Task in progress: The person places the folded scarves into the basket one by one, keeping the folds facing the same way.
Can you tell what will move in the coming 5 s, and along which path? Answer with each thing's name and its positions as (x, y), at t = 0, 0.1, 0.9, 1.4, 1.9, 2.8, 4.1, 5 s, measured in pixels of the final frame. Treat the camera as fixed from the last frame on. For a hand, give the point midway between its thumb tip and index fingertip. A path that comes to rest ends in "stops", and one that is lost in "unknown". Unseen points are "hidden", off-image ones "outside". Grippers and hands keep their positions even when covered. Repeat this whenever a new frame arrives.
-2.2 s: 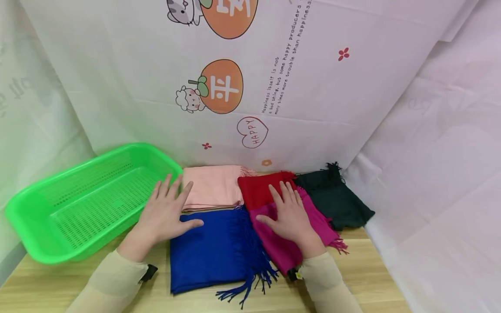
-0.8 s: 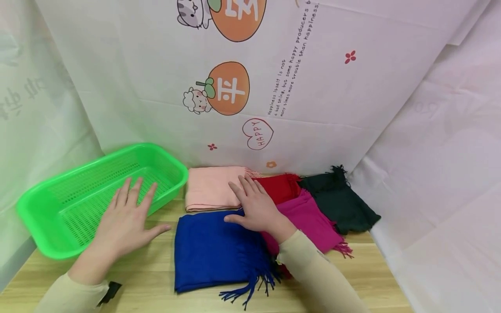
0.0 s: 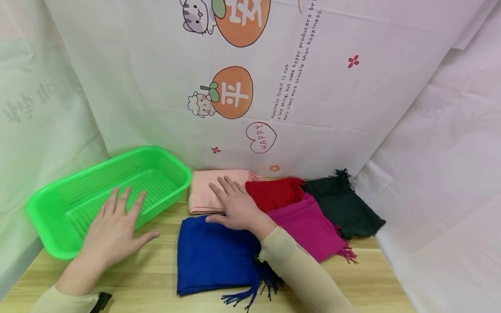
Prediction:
left hand: (157, 212) (157, 213) (145, 215) (142, 218) (140, 222) (129, 230) (127, 235) (120, 236)
right hand: (213, 201) (212, 201) (197, 195) (192, 192) (188, 194) (181, 192) (184, 195) (181, 202)

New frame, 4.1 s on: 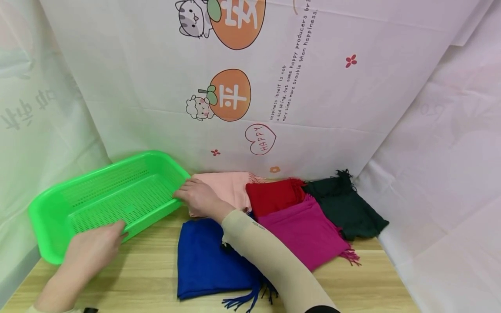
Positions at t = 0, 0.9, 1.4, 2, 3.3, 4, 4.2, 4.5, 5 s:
green plastic basket: (111, 204) (115, 202) (116, 200) (120, 195) (120, 195) (118, 196) stops
left hand: (127, 238) (120, 240) (116, 236) (110, 230) (94, 226) (91, 227) stops
right hand: (184, 198) (181, 205) (178, 210) (173, 213) (154, 224) (153, 227) stops

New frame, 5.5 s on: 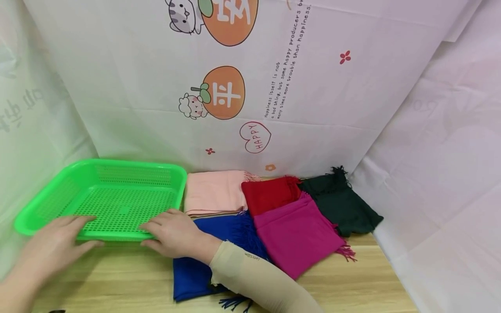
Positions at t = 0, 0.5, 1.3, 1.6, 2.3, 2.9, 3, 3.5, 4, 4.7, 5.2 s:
left hand: (103, 231) (128, 222) (164, 222) (172, 223) (188, 223) (195, 230) (198, 231) (206, 238) (207, 247) (198, 250) (193, 246)
right hand: (145, 236) (159, 229) (190, 221) (201, 220) (221, 220) (236, 220) (238, 220) (242, 220) (244, 224) (245, 229) (245, 232)

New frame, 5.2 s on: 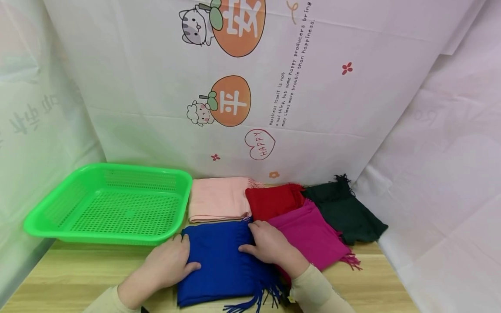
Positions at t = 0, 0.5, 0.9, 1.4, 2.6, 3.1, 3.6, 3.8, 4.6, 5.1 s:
left hand: (198, 250) (198, 263) (198, 259) (197, 256) (198, 258) (199, 255) (199, 249) stops

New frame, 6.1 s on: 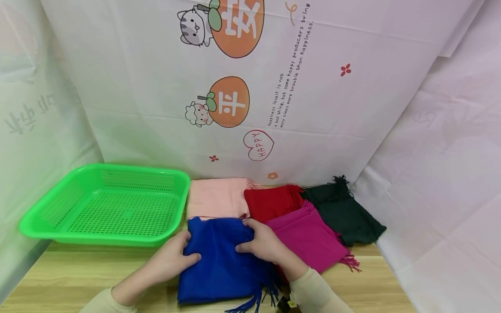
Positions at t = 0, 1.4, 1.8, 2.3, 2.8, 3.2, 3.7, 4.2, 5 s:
blue folded scarf: (221, 259) (220, 250) (217, 247) (211, 239) (205, 231) (198, 225) (190, 216) (183, 210) (168, 203)
left hand: (203, 248) (202, 238) (199, 234) (192, 227) (185, 218) (177, 214) (169, 206) (160, 200) (147, 191)
right hand: (243, 235) (243, 226) (241, 224) (238, 217) (231, 210) (227, 204) (215, 197) (211, 190) (198, 184)

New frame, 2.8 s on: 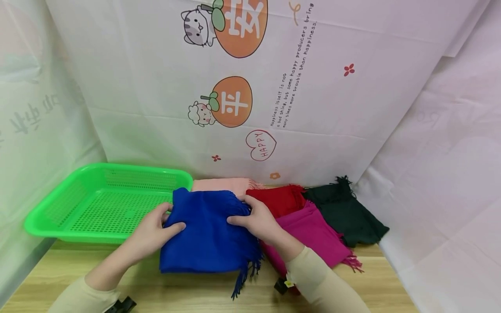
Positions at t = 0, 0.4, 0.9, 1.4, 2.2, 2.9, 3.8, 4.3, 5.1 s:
blue folded scarf: (207, 230) (201, 224) (193, 216) (185, 210) (171, 203) (157, 198) (141, 198) (135, 199) (126, 202)
left hand: (188, 218) (180, 213) (172, 206) (163, 199) (150, 190) (137, 184) (121, 181) (112, 182) (103, 185)
right hand: (234, 210) (230, 203) (218, 196) (214, 190) (201, 184) (190, 179) (176, 178) (168, 179) (159, 184)

